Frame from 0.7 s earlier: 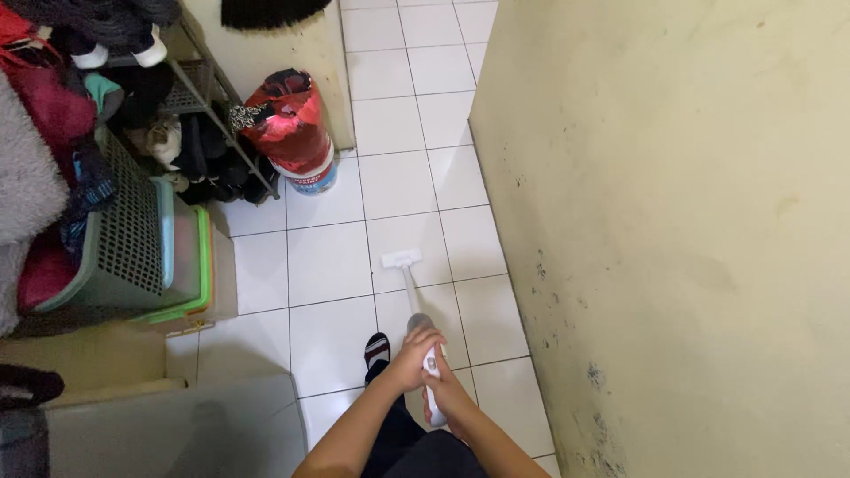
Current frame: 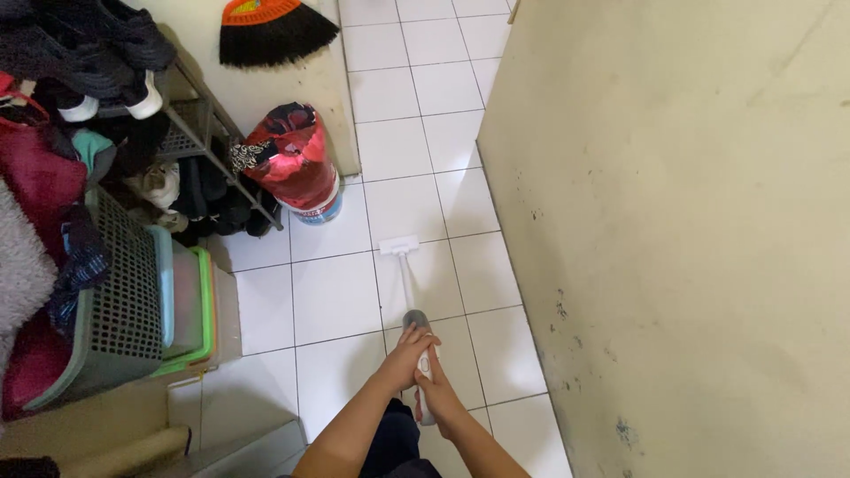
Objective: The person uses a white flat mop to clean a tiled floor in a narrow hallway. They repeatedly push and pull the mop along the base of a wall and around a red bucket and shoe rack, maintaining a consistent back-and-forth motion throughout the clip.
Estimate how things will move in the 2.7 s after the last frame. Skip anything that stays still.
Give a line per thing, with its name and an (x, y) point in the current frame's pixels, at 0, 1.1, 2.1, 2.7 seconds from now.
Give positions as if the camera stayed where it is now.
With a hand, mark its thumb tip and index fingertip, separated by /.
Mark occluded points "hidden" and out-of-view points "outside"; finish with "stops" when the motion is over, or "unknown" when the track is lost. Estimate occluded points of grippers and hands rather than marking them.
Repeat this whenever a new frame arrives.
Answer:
white flat mop: (416, 320) (406, 372) (377, 211) (370, 196)
left hand: (424, 367)/(439, 342) (414, 422)/(432, 387) (385, 244)/(399, 222) (380, 208)/(388, 204)
right hand: (419, 370)/(431, 344) (404, 439)/(426, 390) (372, 238)/(393, 215) (366, 226)/(381, 202)

